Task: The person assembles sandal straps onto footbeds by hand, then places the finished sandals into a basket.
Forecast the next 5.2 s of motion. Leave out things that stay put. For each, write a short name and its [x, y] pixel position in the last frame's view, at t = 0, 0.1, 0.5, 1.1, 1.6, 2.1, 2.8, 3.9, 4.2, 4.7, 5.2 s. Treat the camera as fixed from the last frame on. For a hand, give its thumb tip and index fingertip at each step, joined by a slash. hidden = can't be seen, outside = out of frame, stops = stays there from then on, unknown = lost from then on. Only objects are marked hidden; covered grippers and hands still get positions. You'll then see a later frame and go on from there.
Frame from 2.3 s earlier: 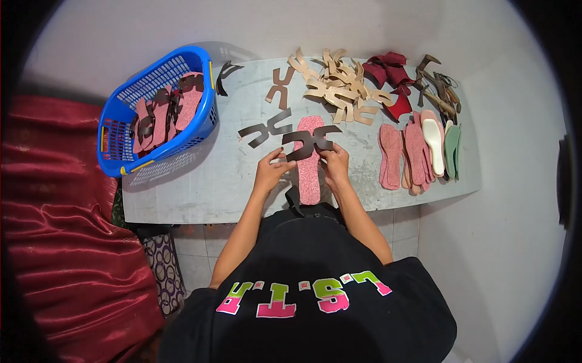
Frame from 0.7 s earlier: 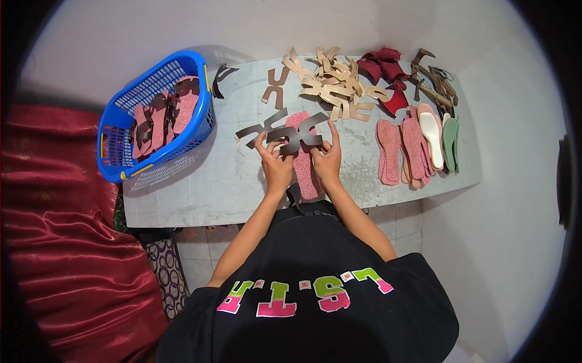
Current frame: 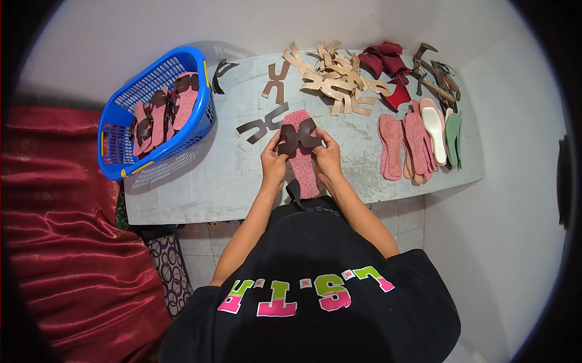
pink speckled footbed: [303, 157] [304, 160] [303, 162] [304, 163] [307, 161] [308, 163] [304, 164] [173, 175] [129, 155] [142, 128] [148, 128]
dark brown H-shaped strap: [298, 136] [299, 138] [298, 139] [301, 140] [304, 138] [305, 140] [299, 143] [173, 150] [131, 131] [142, 110] [149, 112]
left hand: [290, 153]/[284, 129] [292, 154]/[286, 132] [295, 142]/[287, 136] [295, 142]/[290, 140] [300, 145]/[295, 139] [299, 147]/[295, 144] [296, 162]/[281, 135] [152, 176]/[135, 155] [112, 148]/[109, 138] [130, 119]/[131, 114] [139, 119]/[139, 116]
right hand: [309, 146]/[312, 129] [309, 147]/[311, 130] [308, 151]/[309, 131] [307, 143]/[308, 133] [311, 140]/[314, 132] [310, 142]/[312, 134] [306, 141]/[308, 135] [177, 162]/[172, 147] [124, 143]/[126, 130] [135, 111]/[141, 99] [142, 110]/[146, 102]

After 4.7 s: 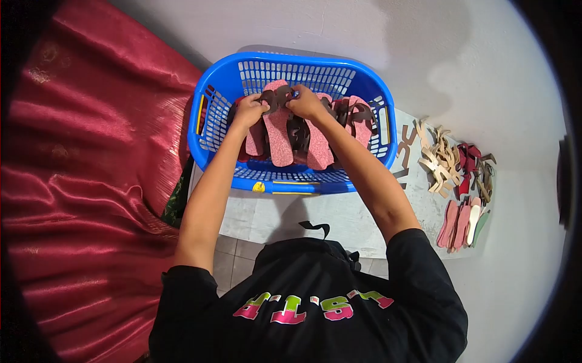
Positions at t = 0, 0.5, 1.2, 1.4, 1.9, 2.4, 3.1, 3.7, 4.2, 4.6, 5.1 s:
left hand: [269, 107]/[264, 97] [270, 110]/[265, 103] [265, 106]/[257, 103] [261, 107]/[253, 100] [332, 179]/[330, 170] [381, 229]/[388, 215] [386, 233]/[388, 214] [381, 240]/[389, 218] [377, 238]/[387, 218] [413, 234]/[418, 222] [451, 219]/[456, 210]
right hand: [287, 103]/[293, 89] [289, 105]/[293, 96] [295, 106]/[295, 97] [303, 110]/[301, 101] [351, 176]/[354, 166] [392, 226]/[398, 217] [403, 236]/[408, 217] [402, 238]/[407, 222] [403, 243]/[408, 232] [409, 252]/[413, 244] [446, 247]/[453, 241]

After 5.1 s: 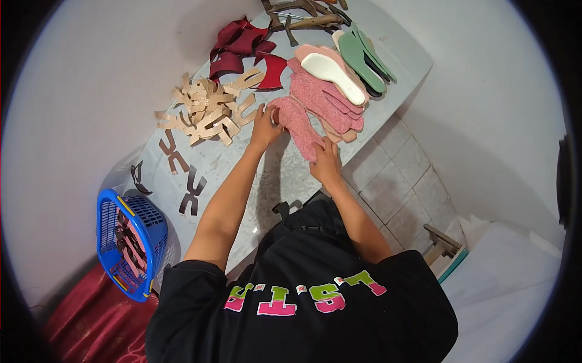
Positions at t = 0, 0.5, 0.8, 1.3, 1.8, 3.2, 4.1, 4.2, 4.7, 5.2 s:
pink speckled footbed: [300, 128] [298, 125] [260, 155] [228, 210] [229, 209] [230, 206] stops
dark brown H-shaped strap: [137, 181] [137, 181] [137, 181] [137, 181] [137, 181] [137, 181] [137, 181] [137, 181] [134, 176] [201, 208]
left hand: [282, 126]/[278, 110] [276, 120]/[272, 104] [239, 156]/[227, 144] [230, 224]/[211, 212] [241, 234]/[219, 216] [240, 231]/[223, 212] [162, 202]/[149, 199] [165, 195]/[153, 192] [156, 189]/[146, 188] [193, 217]/[191, 217]
right hand: [314, 161]/[316, 143] [314, 154]/[314, 141] [288, 176]/[282, 164] [250, 236]/[238, 218] [247, 239]/[236, 216] [245, 233]/[234, 208] [154, 193]/[150, 187] [141, 191]/[137, 183] [136, 181]/[133, 170] [195, 191]/[197, 188]

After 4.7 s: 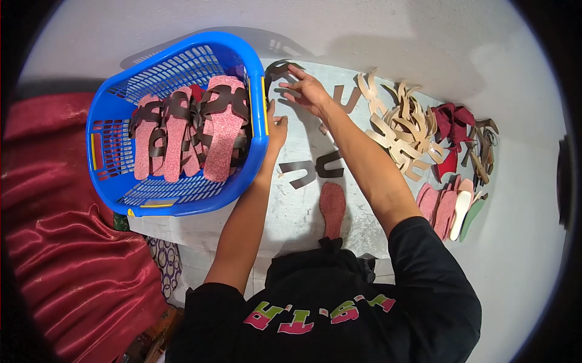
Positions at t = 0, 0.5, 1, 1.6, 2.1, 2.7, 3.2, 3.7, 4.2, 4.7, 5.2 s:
pink speckled footbed: [333, 211] [333, 211] [332, 210] [343, 205] [330, 203] [328, 205] [341, 210] [331, 220] [337, 212] [325, 223] [326, 226]
dark brown H-shaped strap: [276, 72] [324, 198] [317, 203] [308, 190] [321, 202] [311, 204] [325, 210] [339, 211] [343, 201] [329, 205] [329, 212]
left hand: [287, 118]/[275, 100] [311, 199]/[306, 196] [301, 224]/[295, 210] [293, 214]/[284, 196] [321, 206]/[318, 193] [314, 204]/[303, 195] [319, 225]/[322, 216] [336, 230]/[348, 219] [336, 236]/[337, 231] [329, 224]/[338, 222] [336, 233]/[344, 227]
right hand: [288, 87]/[289, 69] [354, 191]/[356, 190] [329, 234]/[344, 218] [350, 220]/[352, 213] [338, 221]/[339, 210] [342, 222]/[341, 210] [349, 223]/[356, 213] [336, 230]/[349, 218] [344, 230]/[363, 219] [354, 232]/[357, 220] [346, 235]/[349, 224]

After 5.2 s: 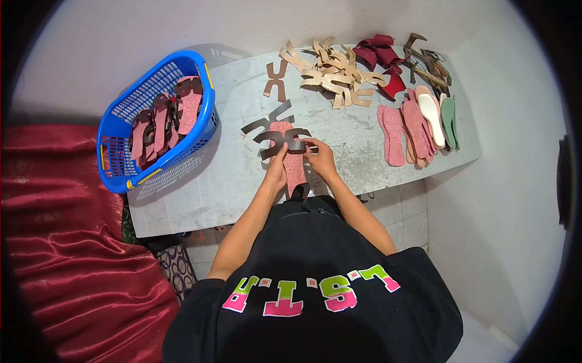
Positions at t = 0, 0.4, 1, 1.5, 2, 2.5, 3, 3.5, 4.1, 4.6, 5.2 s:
pink speckled footbed: [291, 160] [291, 160] [304, 157] [298, 159] [295, 159] [298, 160] [302, 161] [294, 162] [300, 164] [297, 164] [304, 166]
dark brown H-shaped strap: [284, 141] [285, 141] [305, 137] [298, 143] [294, 143] [297, 144] [302, 144] [292, 148] stops
left hand: [288, 144]/[297, 142] [286, 145]/[296, 145] [286, 154]/[274, 143] [293, 152]/[292, 148] [292, 153]/[288, 148] [289, 152]/[276, 146] [298, 149]/[290, 143] [288, 147]/[286, 144] [293, 149]/[292, 144] [287, 145]/[288, 143] [286, 152]/[292, 149]
right hand: [306, 153]/[303, 142] [300, 157]/[301, 143] [312, 151]/[319, 142] [305, 153]/[316, 140] [302, 153]/[317, 130] [305, 158]/[308, 139] [311, 158]/[312, 141] [302, 159]/[302, 145] [304, 147]/[305, 141] [300, 151]/[302, 143] [304, 153]/[316, 141]

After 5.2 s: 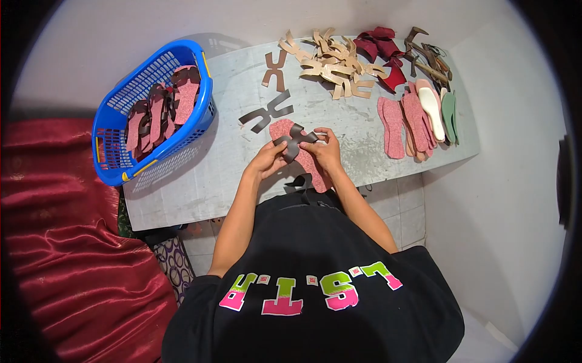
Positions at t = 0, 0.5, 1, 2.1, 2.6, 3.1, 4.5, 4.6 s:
pink speckled footbed: [303, 157] [292, 137] [299, 125] [303, 125] [305, 134] [287, 144] [183, 82] [185, 84]
dark brown H-shaped strap: [295, 141] [284, 132] [280, 124] [299, 144] [309, 157] [298, 163] [185, 99] [187, 101]
left hand: [285, 142]/[291, 139] [278, 135]/[281, 130] [274, 129]/[279, 129] [290, 135]/[292, 130] [304, 149]/[303, 149] [292, 160]/[291, 159] [180, 97]/[178, 94] [181, 98]/[179, 96]
right hand: [304, 143]/[315, 131] [304, 129]/[320, 124] [291, 128]/[292, 128] [305, 143]/[305, 132] [313, 149]/[312, 143] [304, 156]/[301, 145] [185, 93]/[199, 79] [189, 92]/[200, 80]

